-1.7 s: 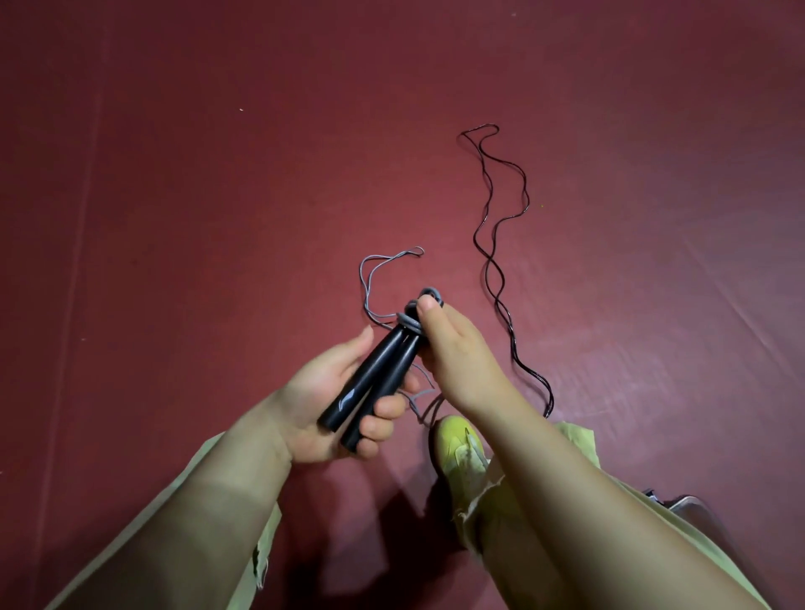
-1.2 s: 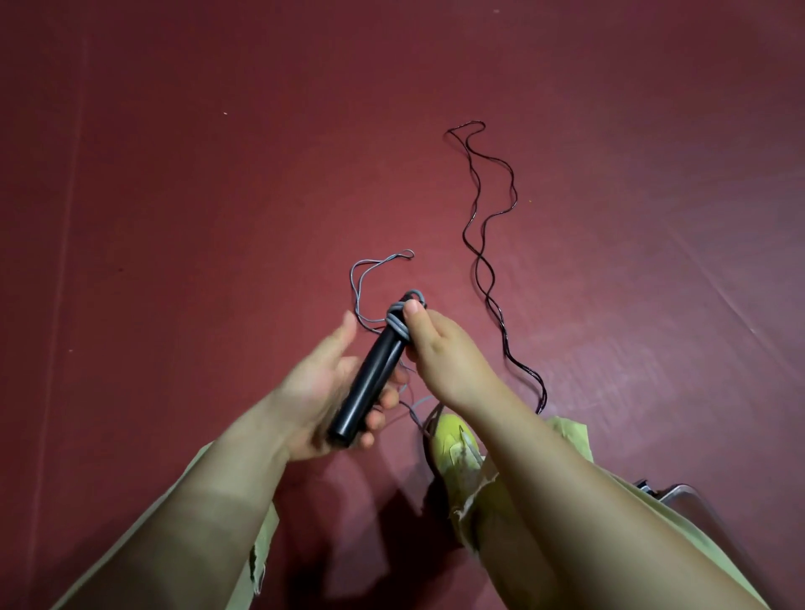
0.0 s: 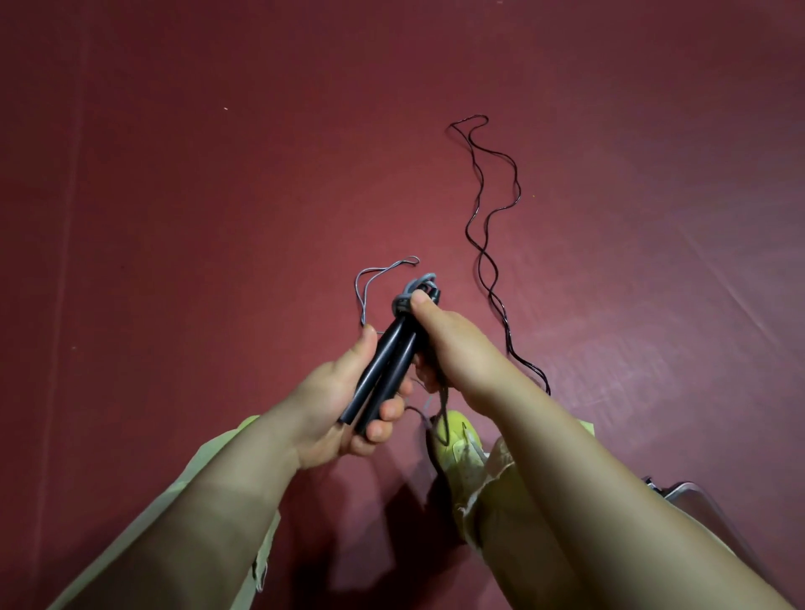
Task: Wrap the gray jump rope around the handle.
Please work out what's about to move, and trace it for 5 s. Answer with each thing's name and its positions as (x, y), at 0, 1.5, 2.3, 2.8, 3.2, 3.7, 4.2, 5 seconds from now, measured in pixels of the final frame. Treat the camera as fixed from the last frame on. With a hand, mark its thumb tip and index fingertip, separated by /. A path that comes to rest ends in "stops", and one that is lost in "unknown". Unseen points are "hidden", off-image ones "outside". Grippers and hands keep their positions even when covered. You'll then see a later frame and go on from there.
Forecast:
left hand: (371, 324)/(411, 390) (384, 333)/(400, 393) (396, 357)/(362, 351) (370, 317)/(405, 389) (376, 328)/(389, 384) (382, 341)/(359, 380) (400, 365)/(364, 367) (370, 327)/(373, 387)
right hand: (407, 290)/(413, 340) (415, 302)/(410, 347) (407, 299)/(422, 348) (415, 297)/(418, 329) (421, 302)/(404, 330) (417, 314)/(415, 373) (413, 305)/(410, 359) (414, 302)/(407, 354)

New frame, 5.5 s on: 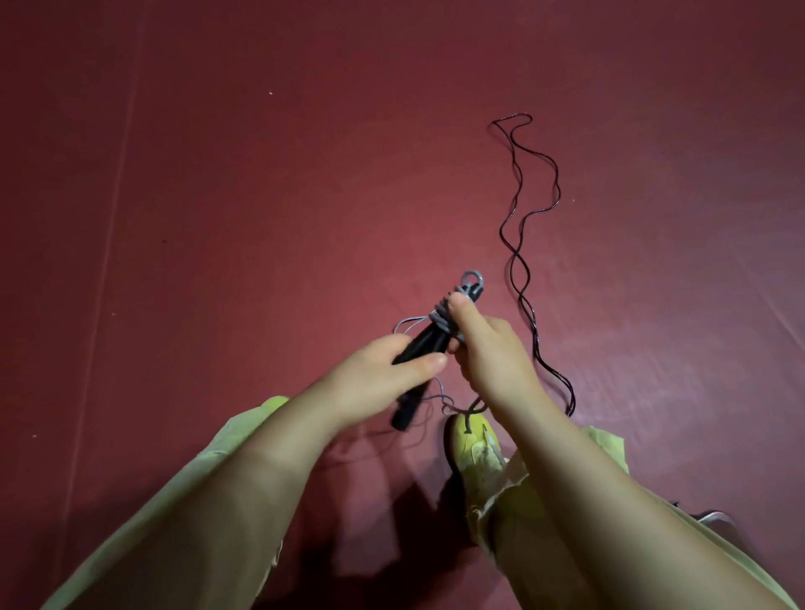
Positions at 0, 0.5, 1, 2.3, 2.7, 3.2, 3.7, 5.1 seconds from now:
gray jump rope with black handles: (434, 340) (436, 343) (430, 332) (438, 343) (424, 328) (453, 320) (430, 314) (423, 329)
left hand: (443, 352)/(425, 367) (421, 322)/(436, 389) (428, 334)/(392, 351) (421, 337)/(405, 396) (421, 337)/(393, 354) (422, 322)/(472, 381) (399, 304)/(433, 370) (382, 301)/(429, 380)
right hand: (449, 290)/(451, 348) (463, 293)/(446, 348) (460, 290)/(443, 359) (459, 315)/(448, 363) (442, 292)/(441, 355) (476, 280)/(447, 305) (455, 274)/(441, 344) (429, 296)/(436, 346)

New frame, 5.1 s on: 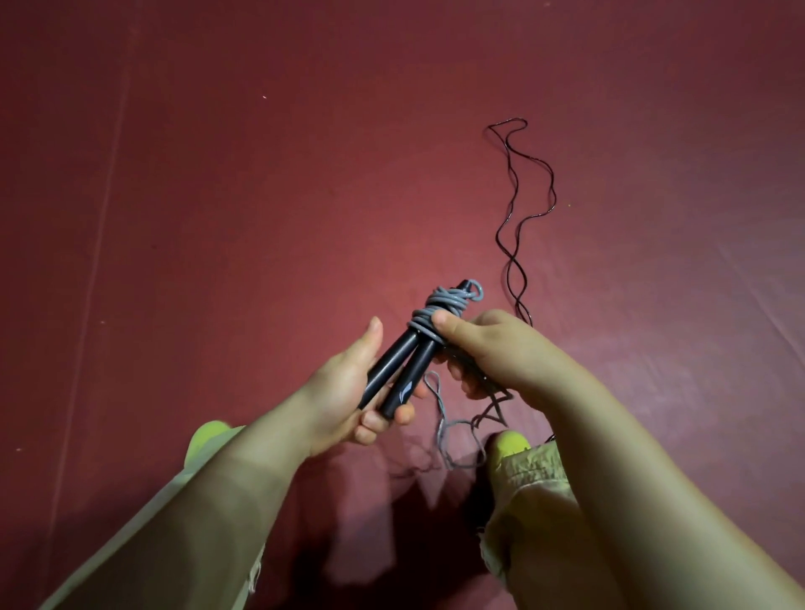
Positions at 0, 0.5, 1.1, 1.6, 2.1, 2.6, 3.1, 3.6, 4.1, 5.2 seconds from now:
gray jump rope with black handles: (421, 342) (417, 330) (443, 309) (430, 326) (418, 325) (422, 324) (421, 326) (413, 322) (438, 326) (429, 335)
left hand: (379, 314)/(428, 396) (392, 327)/(401, 369) (402, 306)/(482, 378) (409, 322)/(436, 390) (408, 342)/(386, 376) (424, 359)/(386, 362) (397, 313)/(435, 384) (394, 314)/(410, 369) (413, 339)/(460, 406) (407, 340)/(389, 377)
right hand: (427, 308)/(434, 360) (422, 305)/(418, 354) (460, 274)/(429, 298) (447, 289)/(443, 355) (433, 288)/(434, 359) (424, 294)/(443, 344) (423, 295)/(423, 337) (426, 300)/(430, 363) (433, 289)/(444, 328) (428, 306)/(425, 374)

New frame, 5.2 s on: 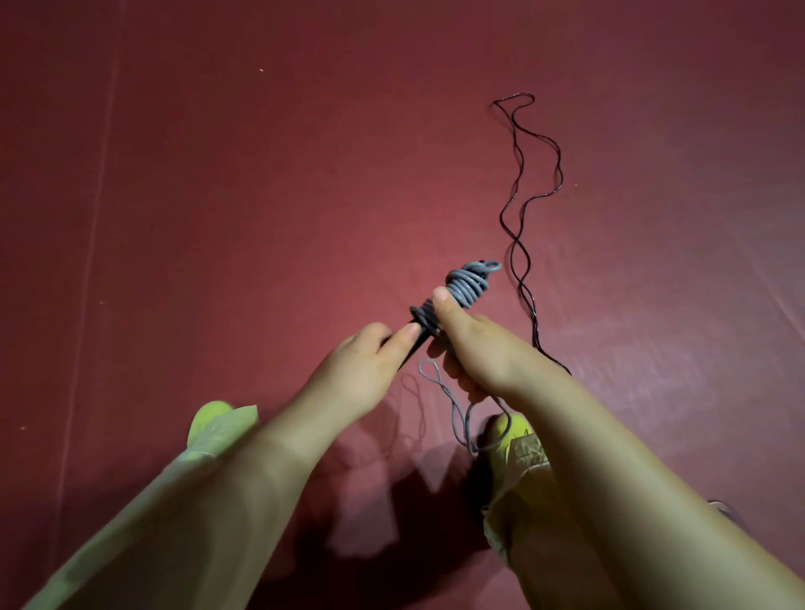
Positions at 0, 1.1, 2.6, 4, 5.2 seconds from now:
gray jump rope with black handles: (431, 314) (431, 305) (431, 300) (464, 288) (451, 314)
left hand: (408, 320)/(390, 357) (405, 297)/(433, 365) (381, 284)/(456, 373) (410, 298)/(482, 380) (448, 366)/(418, 363)
right hand: (430, 285)/(427, 354) (443, 272)/(452, 338) (432, 284)/(431, 332) (470, 268)/(440, 316) (425, 282)/(454, 330)

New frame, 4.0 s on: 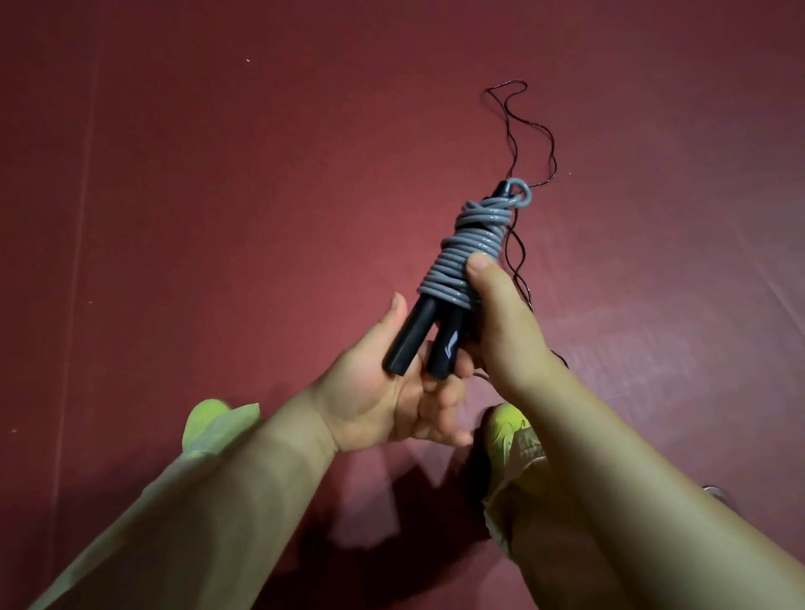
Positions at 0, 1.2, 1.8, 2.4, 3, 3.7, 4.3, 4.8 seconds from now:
gray jump rope with black handles: (455, 279) (443, 306) (452, 303) (431, 307) (434, 316) (419, 318) (428, 311) (435, 314)
left hand: (400, 290)/(475, 373) (441, 359)/(411, 356) (409, 292)/(456, 384) (405, 307)/(400, 372) (423, 352)/(397, 353) (386, 289)/(429, 368) (436, 326)/(397, 361) (412, 337)/(461, 389)
right hand: (460, 259)/(431, 309) (416, 274)/(446, 323) (433, 258)/(453, 330) (431, 284)/(445, 371) (426, 289)/(446, 348) (428, 289)/(450, 346) (424, 287)/(432, 354) (435, 281)/(437, 330)

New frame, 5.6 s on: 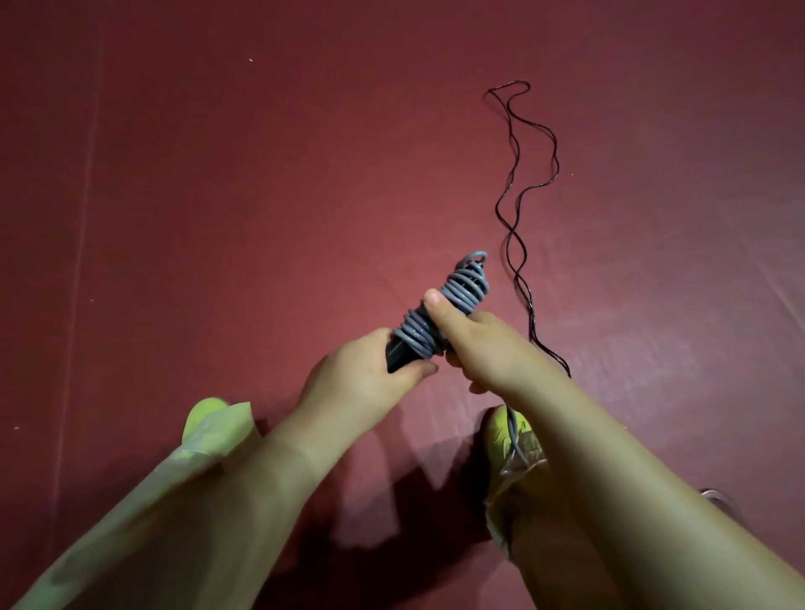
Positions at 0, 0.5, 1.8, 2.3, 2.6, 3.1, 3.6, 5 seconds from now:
gray jump rope with black handles: (429, 323) (439, 301) (410, 319) (430, 325) (438, 333) (414, 328) (407, 327) (418, 343)
left hand: (435, 361)/(401, 364) (407, 318)/(432, 365) (429, 362)/(419, 332) (437, 329)/(413, 365) (439, 307)/(447, 351) (434, 354)/(401, 345) (435, 368)/(424, 271) (450, 323)/(436, 324)
right hand: (420, 289)/(444, 347) (430, 270)/(456, 317) (416, 298)/(460, 335) (435, 281)/(468, 334) (430, 289)/(466, 335) (435, 294)/(445, 359) (419, 304)/(431, 340) (487, 262)/(477, 270)

